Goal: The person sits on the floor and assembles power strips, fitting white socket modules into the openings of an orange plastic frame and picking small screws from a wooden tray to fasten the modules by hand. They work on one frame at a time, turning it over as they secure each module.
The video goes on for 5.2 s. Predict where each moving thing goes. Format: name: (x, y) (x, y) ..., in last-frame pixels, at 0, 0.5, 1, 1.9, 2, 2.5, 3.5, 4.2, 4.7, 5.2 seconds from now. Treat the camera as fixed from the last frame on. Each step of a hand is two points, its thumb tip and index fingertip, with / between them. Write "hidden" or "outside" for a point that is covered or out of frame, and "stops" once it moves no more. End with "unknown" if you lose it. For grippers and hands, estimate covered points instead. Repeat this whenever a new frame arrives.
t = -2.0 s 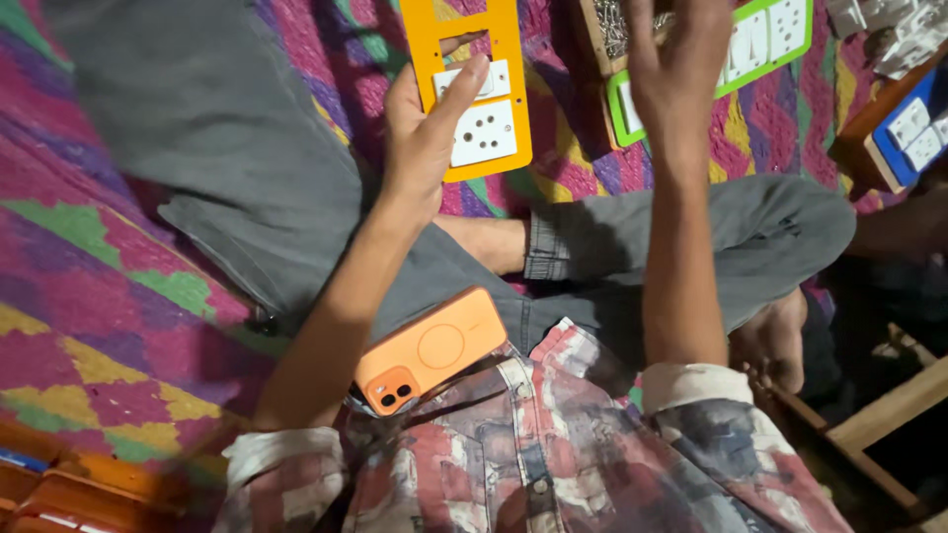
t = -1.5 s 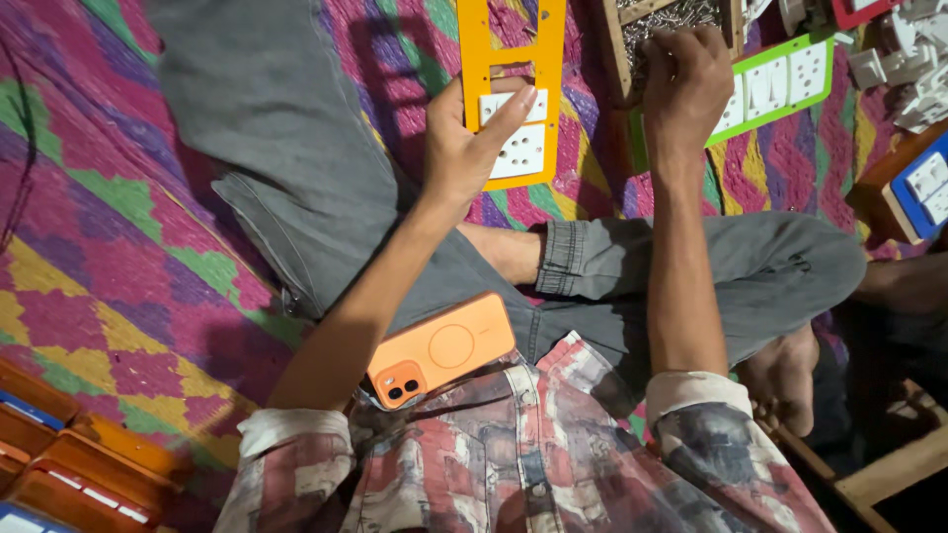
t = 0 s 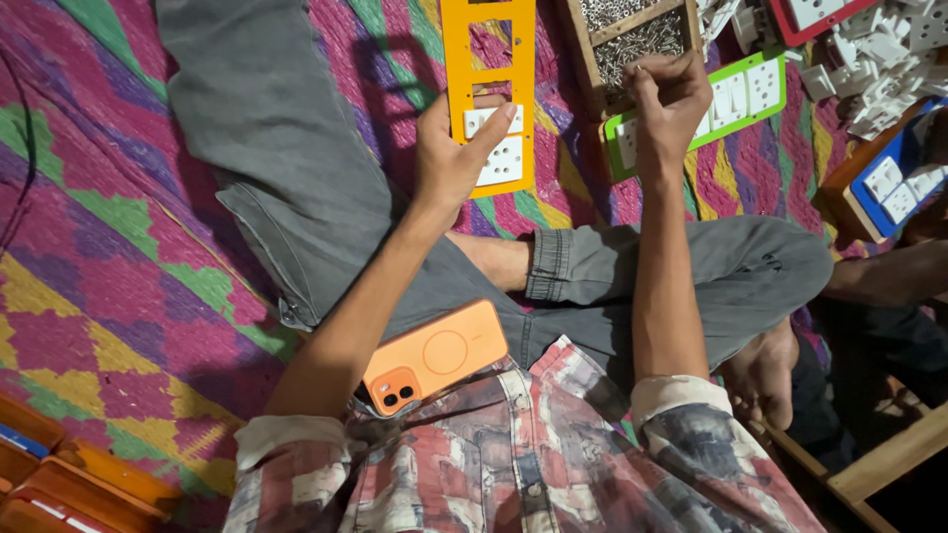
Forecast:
orange plastic power strip frame: (490, 77) (493, 80) (500, 80) (511, 48) (523, 44) (545, 173) (488, 133) stops
left hand: (508, 114)/(499, 102) (511, 114)/(502, 100) (516, 119)/(506, 95) (527, 133)/(476, 53) (552, 175)/(538, 85) (556, 222)/(596, 144) (438, 79)/(521, 91) (440, 79)/(510, 82) (443, 80)/(507, 86) (444, 81)/(514, 88)
right hand: (642, 71)/(658, 78) (599, 93)/(598, 74) (525, 139)/(534, 129) (560, 141)/(552, 141) (590, 132)/(578, 134) (660, 109)/(620, 141) outside (524, 98)/(529, 79) (516, 97)/(516, 81) (514, 115)/(534, 85)

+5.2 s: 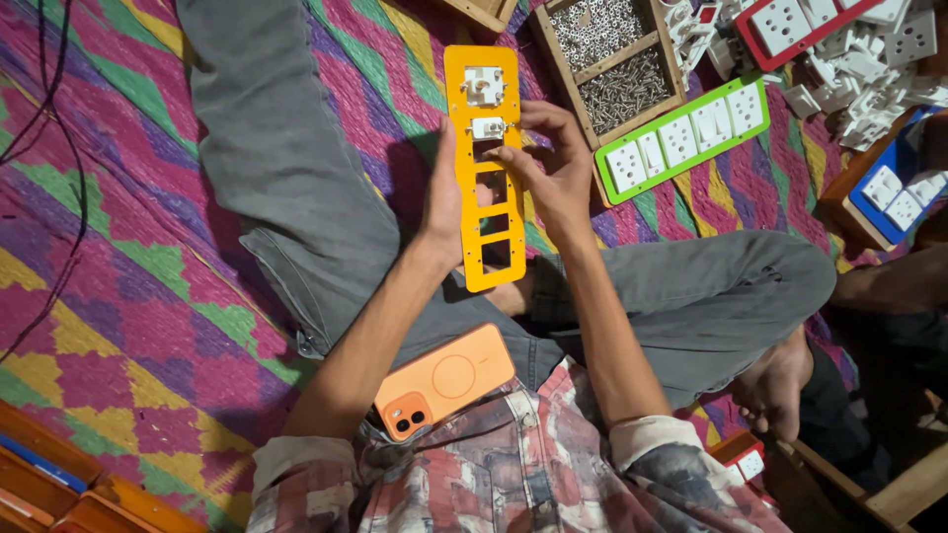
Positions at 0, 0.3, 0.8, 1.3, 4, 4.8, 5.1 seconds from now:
orange plastic power strip frame: (487, 169) (485, 169) (484, 170) (486, 171) (553, 172) (548, 178) (557, 173)
white switch module: hidden hidden hidden hidden hidden (589, 145) (550, 181)
left hand: (441, 125)/(506, 127) (436, 126)/(505, 127) (435, 126)/(504, 128) (436, 126)/(506, 129) (510, 164)/(531, 161) stops
right hand: (507, 151)/(523, 123) (505, 159)/(522, 133) (504, 156)/(522, 146) (508, 163)/(519, 137) unknown

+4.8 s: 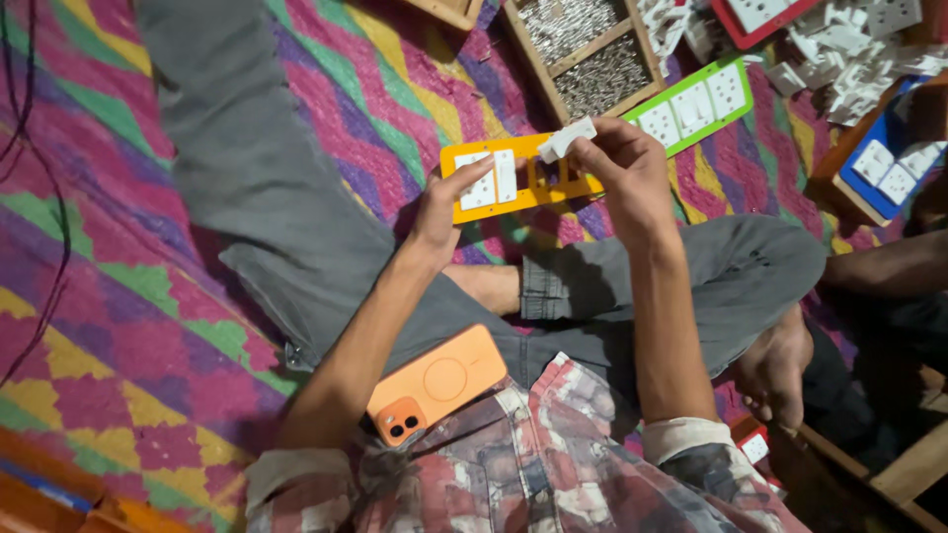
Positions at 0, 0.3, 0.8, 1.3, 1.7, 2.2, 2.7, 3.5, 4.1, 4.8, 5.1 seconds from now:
white switch module: (566, 139) (529, 178) (520, 179) (520, 179) (518, 180) (518, 180) (518, 184) stops
left hand: (485, 162)/(505, 157) (489, 166)/(502, 161) (507, 188)/(490, 164) (508, 186)/(472, 156) (514, 201)/(475, 146) stops
right hand: (579, 144)/(575, 132) (540, 173)/(542, 157) (527, 179)/(532, 154) (524, 183)/(535, 159) (536, 154)/(556, 131) (576, 103)/(577, 93) (583, 102)/(593, 96) (548, 159)/(546, 146) (535, 178)/(529, 164) (532, 178)/(534, 169) (523, 182)/(535, 174)

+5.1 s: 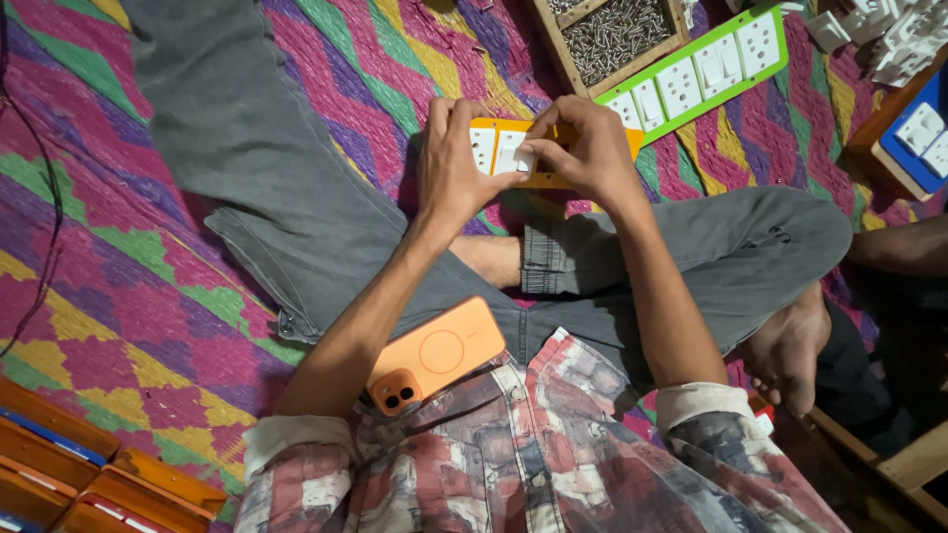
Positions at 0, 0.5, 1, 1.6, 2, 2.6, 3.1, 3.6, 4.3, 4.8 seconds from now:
orange plastic power strip frame: (544, 152) (539, 167) (533, 171) (530, 174) (534, 175) (535, 174) (534, 173) (545, 159) (566, 168) (414, 29)
white switch module: (524, 155) (523, 164) (518, 168) (517, 172) (518, 171) (518, 170) (517, 171) (531, 154) (547, 164) (424, 103)
left hand: (519, 175)/(481, 112) (516, 185)/(489, 122) (511, 188)/(483, 121) (508, 192)/(480, 128) (510, 189)/(481, 126) (512, 185)/(481, 126) (511, 188)/(482, 126) (507, 172)/(537, 120) (528, 207)/(544, 142) (419, 70)/(424, 76)
right hand: (527, 147)/(540, 139) (533, 169)/(541, 155) (526, 167)/(531, 153) (531, 167)/(526, 158) (537, 171)/(536, 153) (531, 163)/(531, 148) (536, 164)/(536, 151) (555, 131)/(565, 118) (554, 126)/(556, 112) unknown

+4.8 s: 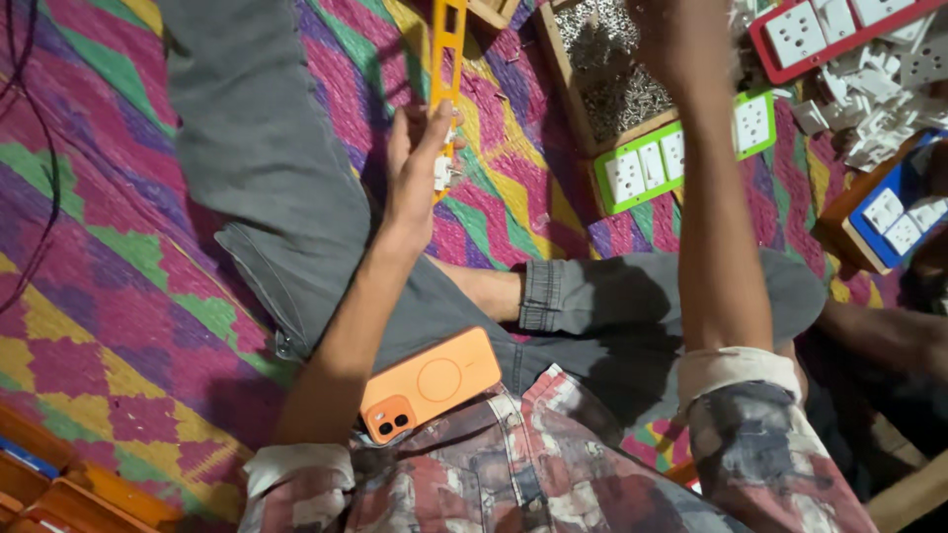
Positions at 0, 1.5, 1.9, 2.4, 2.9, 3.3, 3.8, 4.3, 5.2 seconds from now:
orange plastic power strip frame: (447, 74) (474, 98) (477, 100) (477, 101) (483, 103) (451, 84) (454, 88) (452, 93) (488, 98)
white switch module: (447, 142) (475, 124) (477, 124) (477, 127) (481, 127) (459, 129) (456, 131) (454, 133) (487, 129)
left hand: (448, 113)/(449, 116) (427, 114)/(491, 113) (427, 113)/(486, 111) (427, 115)/(486, 116) (432, 118)/(485, 114) (409, 121)/(460, 113) (409, 117)/(456, 105) (408, 121)/(452, 110) (439, 120)/(504, 121)

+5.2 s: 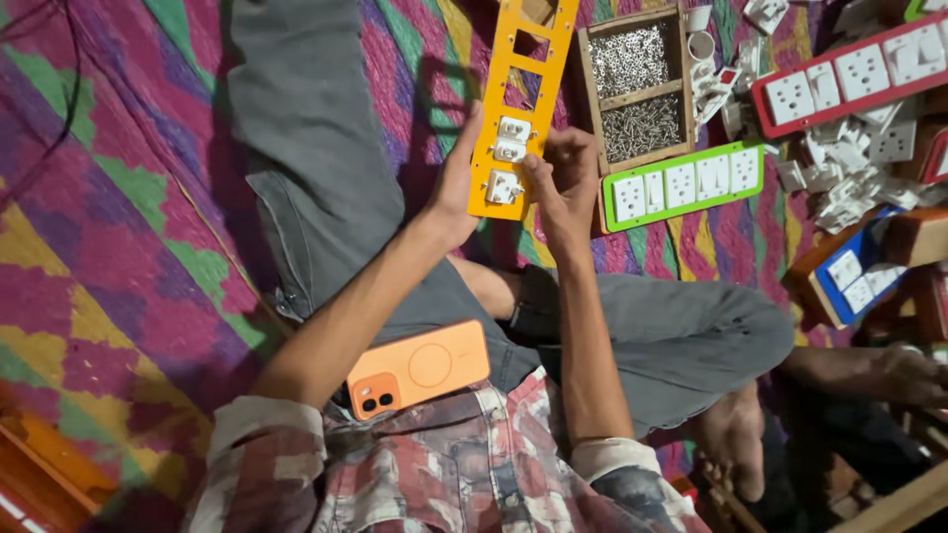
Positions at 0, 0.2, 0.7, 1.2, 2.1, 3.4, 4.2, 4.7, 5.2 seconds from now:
orange plastic power strip frame: (520, 101) (522, 104) (525, 108) (528, 105) (507, 106) (524, 124) (537, 129) (520, 121) (528, 113)
white switch module: (514, 129) (515, 131) (519, 132) (524, 133) (508, 135) (519, 154) (526, 160) (515, 152) (541, 149)
left hand: (472, 111)/(531, 125) (476, 112)/(533, 119) (478, 112)/(529, 121) (498, 120)/(534, 122) (505, 134)/(515, 134) (523, 155)/(524, 140) (530, 162)/(531, 141) (519, 152)/(524, 136) (542, 186)/(539, 122)
right hand: (530, 157)/(549, 138) (531, 158)/(552, 150) (536, 160)/(551, 142) (542, 161)/(555, 141) (628, 127)/(642, 113) (601, 143)/(605, 131) (546, 166)/(556, 159) (538, 159)/(535, 154) (570, 157)/(568, 136)

